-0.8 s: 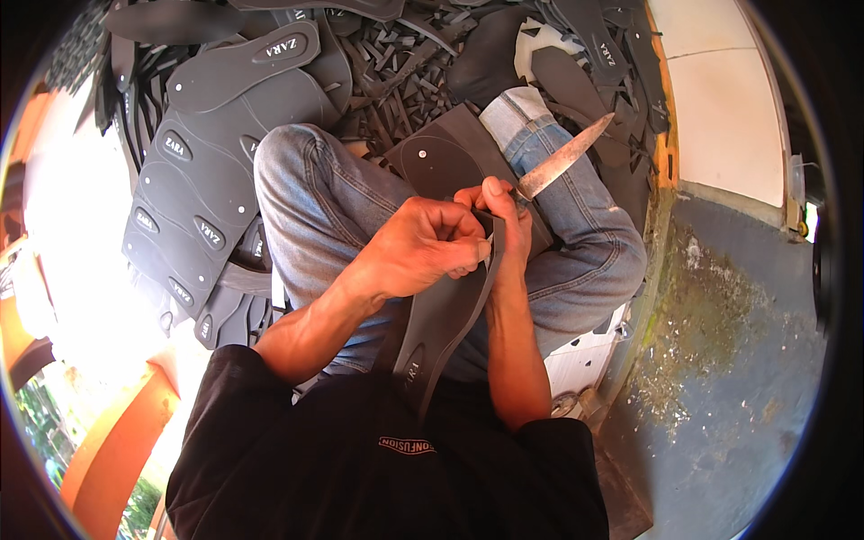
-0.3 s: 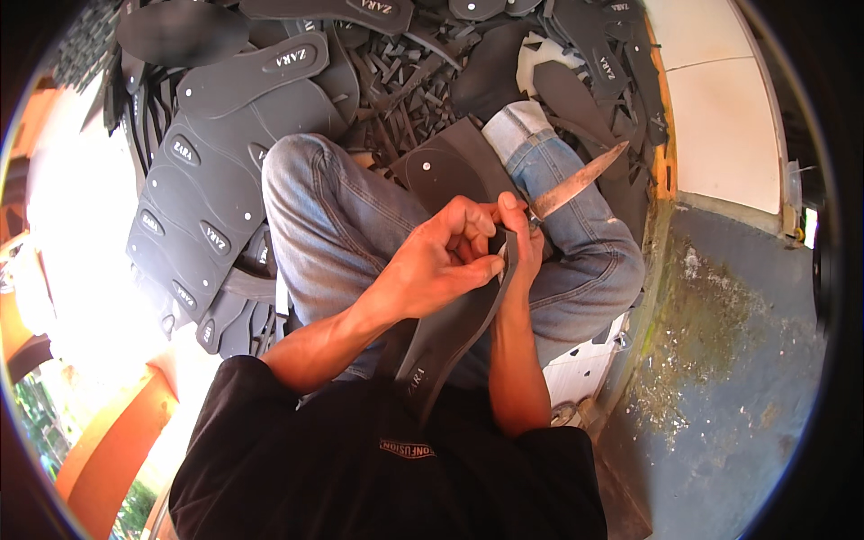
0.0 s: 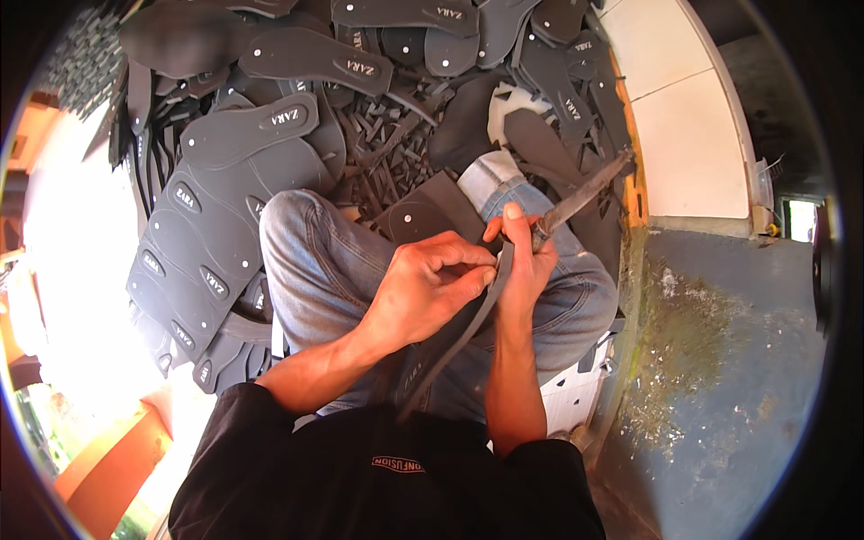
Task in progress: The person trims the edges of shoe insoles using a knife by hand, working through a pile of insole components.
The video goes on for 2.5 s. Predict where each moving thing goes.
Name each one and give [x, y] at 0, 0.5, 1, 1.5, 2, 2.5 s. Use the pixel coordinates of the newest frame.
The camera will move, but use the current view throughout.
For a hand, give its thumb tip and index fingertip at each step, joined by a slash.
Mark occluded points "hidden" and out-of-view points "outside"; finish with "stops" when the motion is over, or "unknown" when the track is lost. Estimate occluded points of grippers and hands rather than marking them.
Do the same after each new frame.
knife with long steel blade: [578, 200] [510, 152] [452, 149] [498, 164] [510, 173] [505, 172]
black foam insole: [459, 331] [440, 306] [420, 307] [434, 307] stops
left hand: [485, 273]/[488, 265] [446, 251]/[447, 241] [424, 241]/[414, 245] [447, 247]/[439, 245] [439, 262]/[436, 245] [436, 262]/[431, 245]
right hand: [514, 204]/[507, 232] [471, 182]/[480, 213] [429, 183]/[448, 202] [458, 189]/[468, 215] stops

